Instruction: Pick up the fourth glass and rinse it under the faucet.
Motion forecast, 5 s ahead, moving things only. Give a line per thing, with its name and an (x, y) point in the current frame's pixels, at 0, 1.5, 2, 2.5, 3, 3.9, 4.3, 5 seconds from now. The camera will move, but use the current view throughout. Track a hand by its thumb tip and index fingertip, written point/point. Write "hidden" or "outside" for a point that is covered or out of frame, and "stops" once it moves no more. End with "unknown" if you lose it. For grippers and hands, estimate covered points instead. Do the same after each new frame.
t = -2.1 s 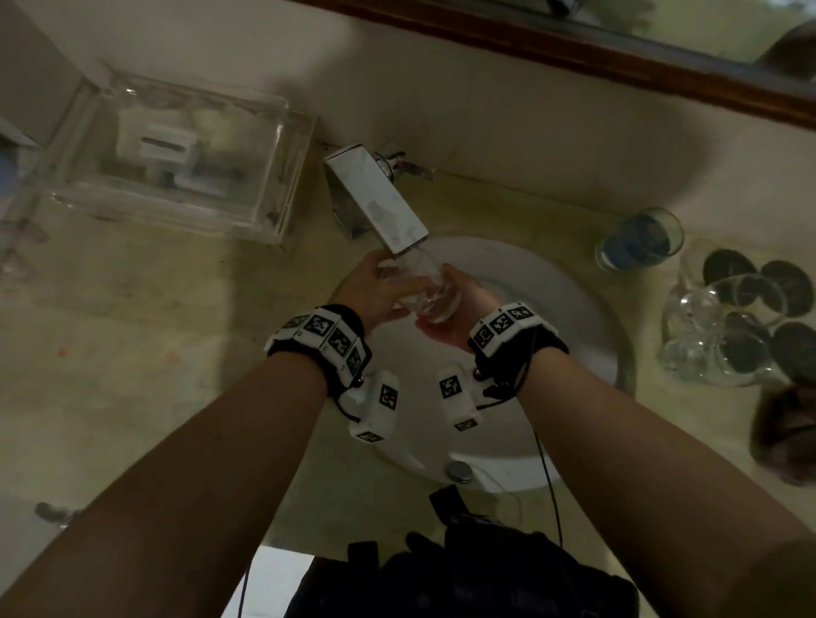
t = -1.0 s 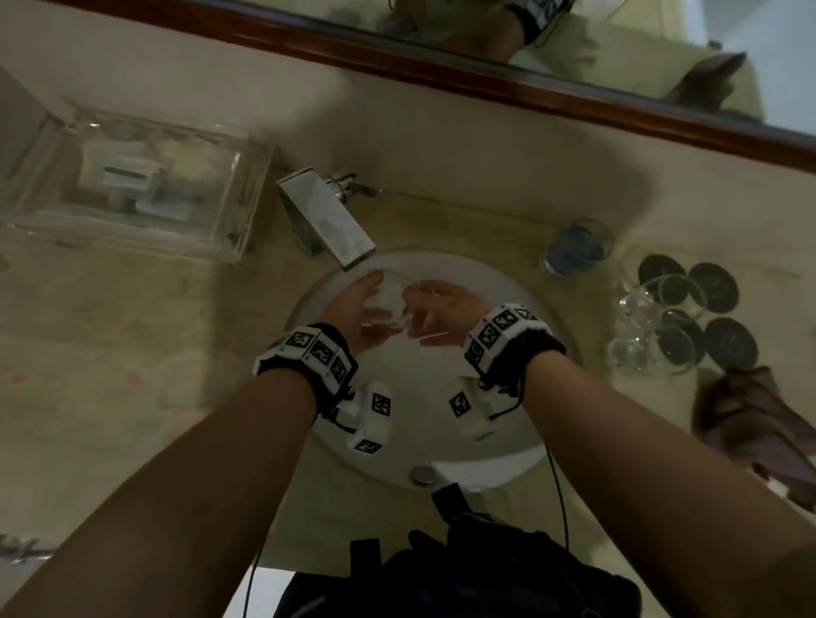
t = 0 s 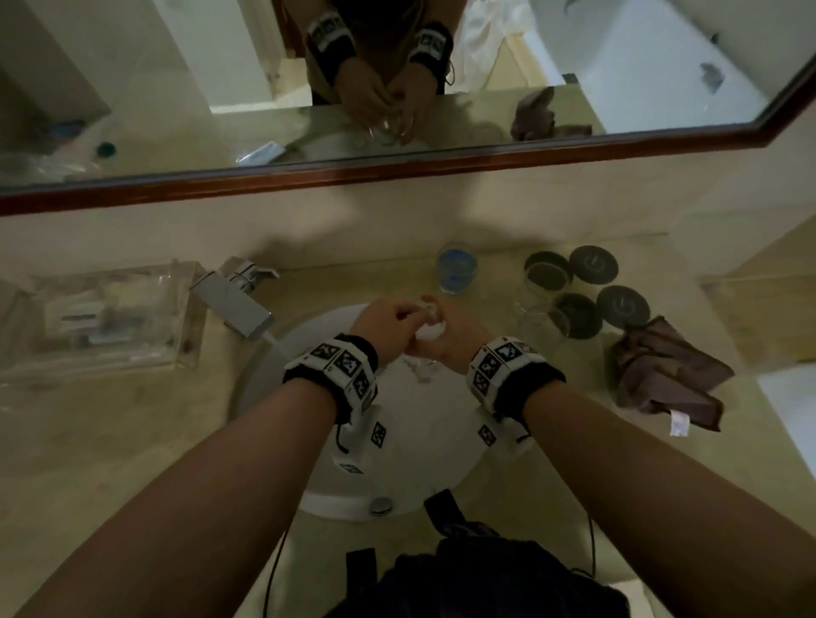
clear drinking glass: (427, 325) (487, 297) (488, 297) (492, 290) (449, 290) stops
clear drinking glass: (456, 268) (460, 263) (439, 264) (401, 259) (360, 297) (318, 354) (304, 361) (303, 356)
left hand: (430, 307)/(431, 322) (467, 283)/(452, 241) (455, 278)/(431, 250) (426, 264)/(381, 239) (379, 292)/(333, 274) (319, 353)/(303, 344) (308, 367)/(308, 363) (298, 349)/(299, 351)
right hand: (393, 347)/(414, 304) (475, 303)/(488, 294) (477, 305)/(494, 294) (474, 289)/(485, 276) (405, 307)/(400, 318) (342, 336)/(325, 355) (323, 353)/(317, 360) (321, 333)/(315, 360)

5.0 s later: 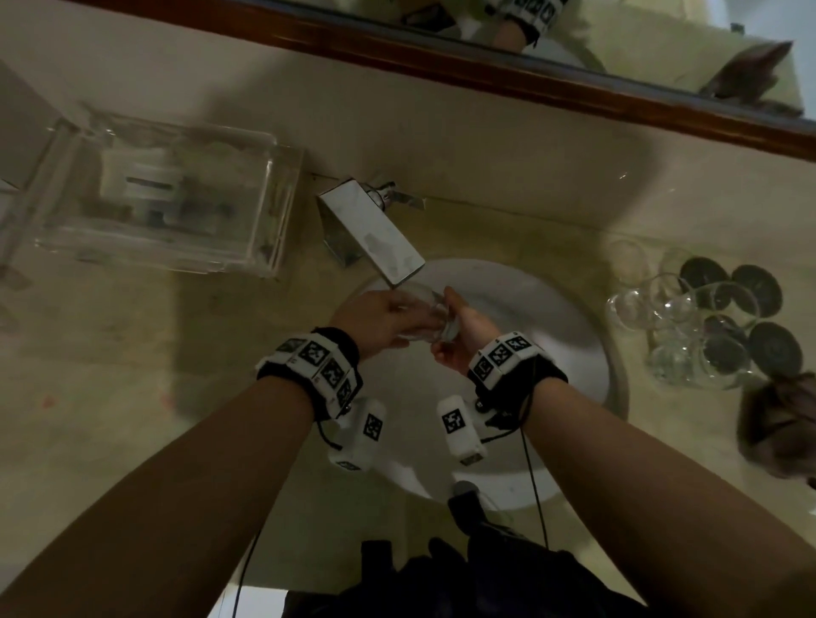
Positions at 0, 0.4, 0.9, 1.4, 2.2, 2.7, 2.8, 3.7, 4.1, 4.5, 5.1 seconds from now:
clear drinking glass: (427, 315) (424, 310) (419, 314) (431, 310) (424, 308) (415, 302) (416, 306) (427, 310) (420, 314) (407, 315) (410, 313)
left hand: (434, 309)/(433, 312) (429, 317)/(430, 323) (426, 320)/(431, 316) (431, 337)/(437, 318) (423, 331)/(432, 317) (426, 319)/(427, 313) (426, 330)/(432, 313) (426, 330)/(432, 318) (426, 336)/(432, 328) (415, 307)/(421, 310) (406, 293)/(422, 299)
right hand: (442, 289)/(429, 318) (438, 290)/(414, 306) (432, 304)/(409, 303) (442, 290)/(418, 301) (440, 295)/(421, 296) (428, 307)/(422, 295) (426, 293)/(419, 305) (444, 292)/(416, 302) (442, 295)/(425, 321) (430, 301)/(424, 298) (426, 306)/(425, 290)

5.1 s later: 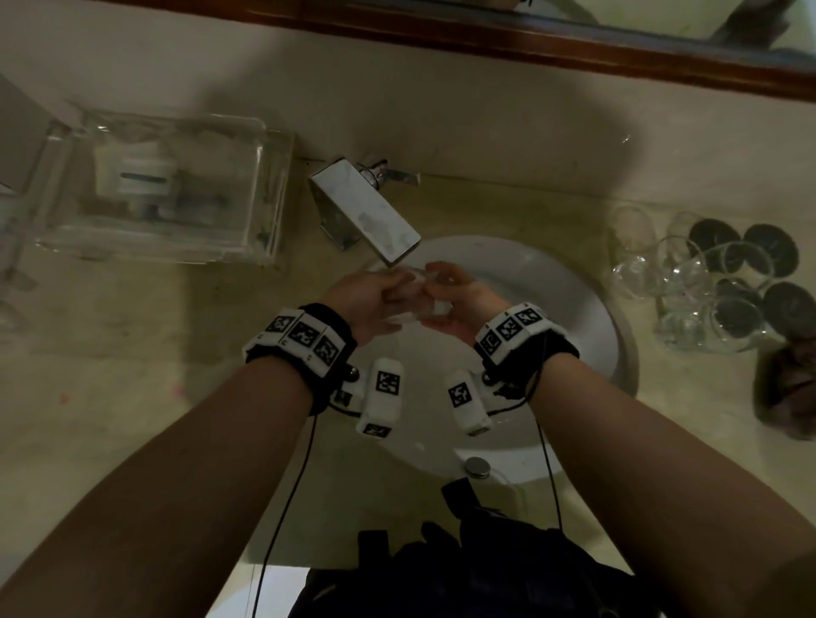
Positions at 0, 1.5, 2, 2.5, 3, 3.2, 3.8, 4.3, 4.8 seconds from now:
left hand: (405, 273)/(421, 278) (393, 268)/(409, 275) (392, 268)/(407, 274) (388, 268)/(402, 276) (391, 274)/(403, 276) (391, 274)/(405, 277) (397, 278)/(408, 281) (402, 290)/(404, 275) (430, 286)/(433, 280)
right hand: (426, 284)/(425, 268) (419, 263)/(418, 266) (414, 260)/(413, 279) (415, 274)/(414, 269) (419, 273)/(420, 270) (415, 272)/(415, 279) (416, 266)/(418, 279) (423, 283)/(420, 273) (426, 278)/(422, 270)

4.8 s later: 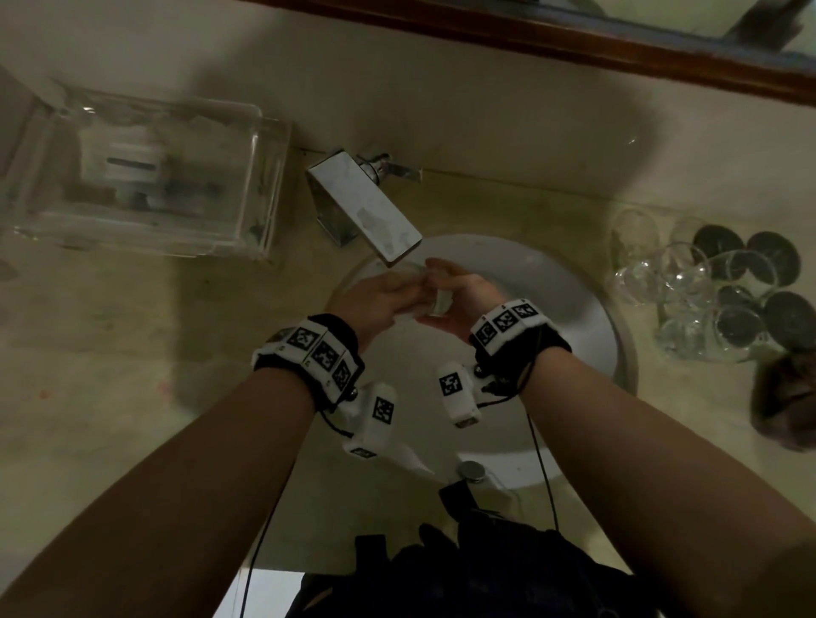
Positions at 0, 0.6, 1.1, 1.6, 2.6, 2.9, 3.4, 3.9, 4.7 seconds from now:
left hand: (429, 287)/(433, 280) (430, 306)/(431, 298) (432, 307)/(438, 295) (424, 305)/(431, 295) (418, 294)/(412, 289) (423, 304)/(421, 302) (426, 298)/(425, 295) (429, 300)/(412, 262) (401, 260)/(413, 283)
right hand: (425, 278)/(421, 268) (438, 267)/(418, 276) (433, 269)/(421, 275) (449, 254)/(423, 281) (441, 271)/(424, 284) (443, 272)/(418, 293) (421, 275)/(408, 280) (437, 271)/(427, 304) (406, 275)/(412, 265)

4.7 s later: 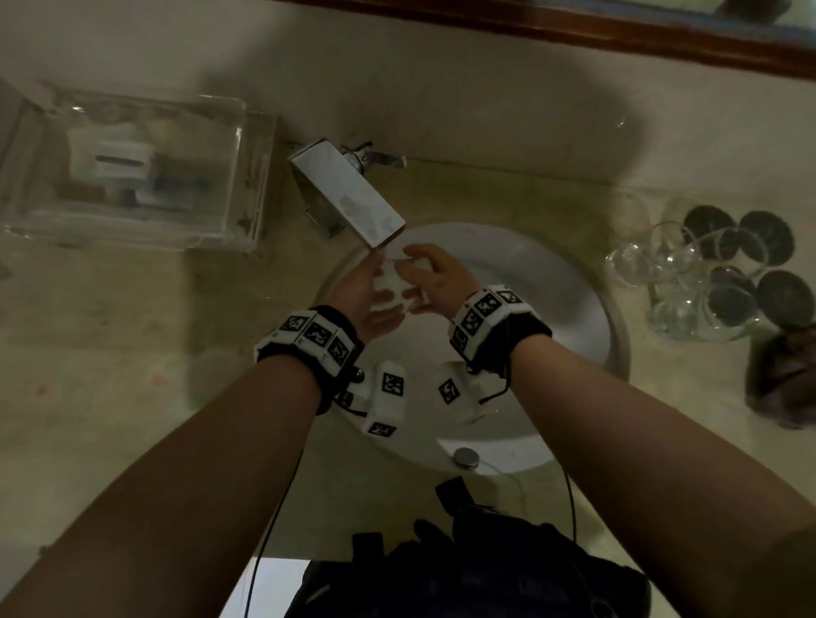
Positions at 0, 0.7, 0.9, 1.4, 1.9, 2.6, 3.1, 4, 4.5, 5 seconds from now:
clear drinking glass: (396, 282) (391, 277) (384, 275) (377, 281) (377, 271) (375, 267) (370, 271) (385, 278) (389, 282) (390, 272)
left hand: (389, 248)/(402, 271) (395, 277)/(382, 261) (389, 269)/(380, 252) (373, 251)/(389, 267) (382, 240)/(375, 242) (365, 236)/(378, 244) (365, 236)/(385, 249) (387, 265)/(391, 259) (384, 263)/(374, 267) (377, 255)/(385, 264)
right hand: (394, 263)/(401, 254) (394, 259)/(401, 253) (376, 262)/(386, 265) (388, 257)/(392, 238) (388, 261)/(392, 239) (380, 270)/(383, 240) (391, 255)/(384, 246) (400, 252)/(400, 268) (432, 259)/(426, 250) (405, 209)/(411, 164)

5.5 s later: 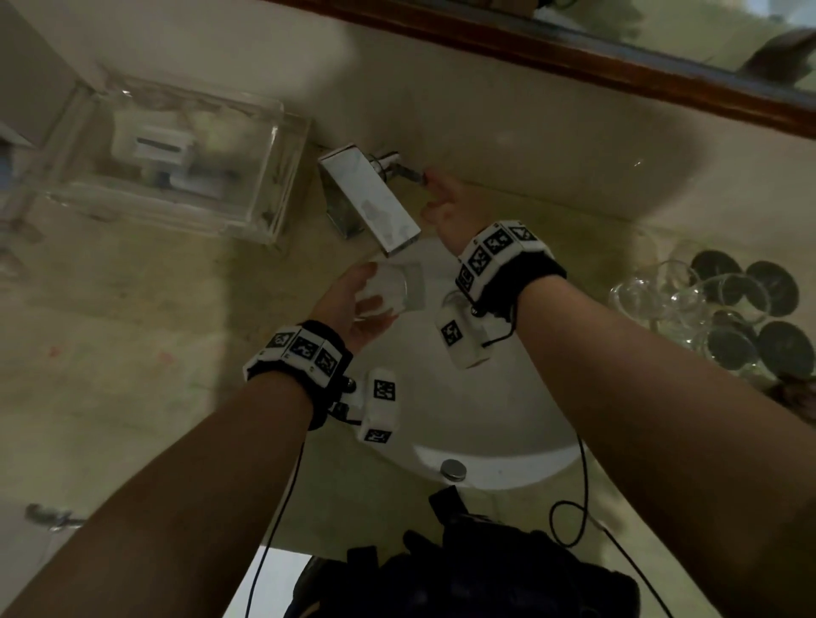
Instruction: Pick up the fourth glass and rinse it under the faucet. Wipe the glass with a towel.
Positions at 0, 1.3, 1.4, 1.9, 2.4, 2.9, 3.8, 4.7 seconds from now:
clear drinking glass: (394, 288) (540, 289) (557, 290) (543, 271) (533, 278) (667, 335) (781, 375) outside
brown towel: (794, 396) (794, 396) (794, 396) (794, 396) (794, 396) (794, 396) (788, 420) outside
left hand: (382, 265)/(384, 278) (511, 266)/(508, 287) (525, 270)/(521, 272) (532, 260)/(503, 259) (555, 273)/(531, 250) (712, 349)/(663, 305) outside/(774, 339) outside
right hand: (429, 215)/(424, 175) (540, 320)/(559, 246) (556, 321)/(581, 238) (540, 299)/(570, 227) (504, 340)/(561, 232) (638, 373)/(686, 306) (813, 416)/outside outside

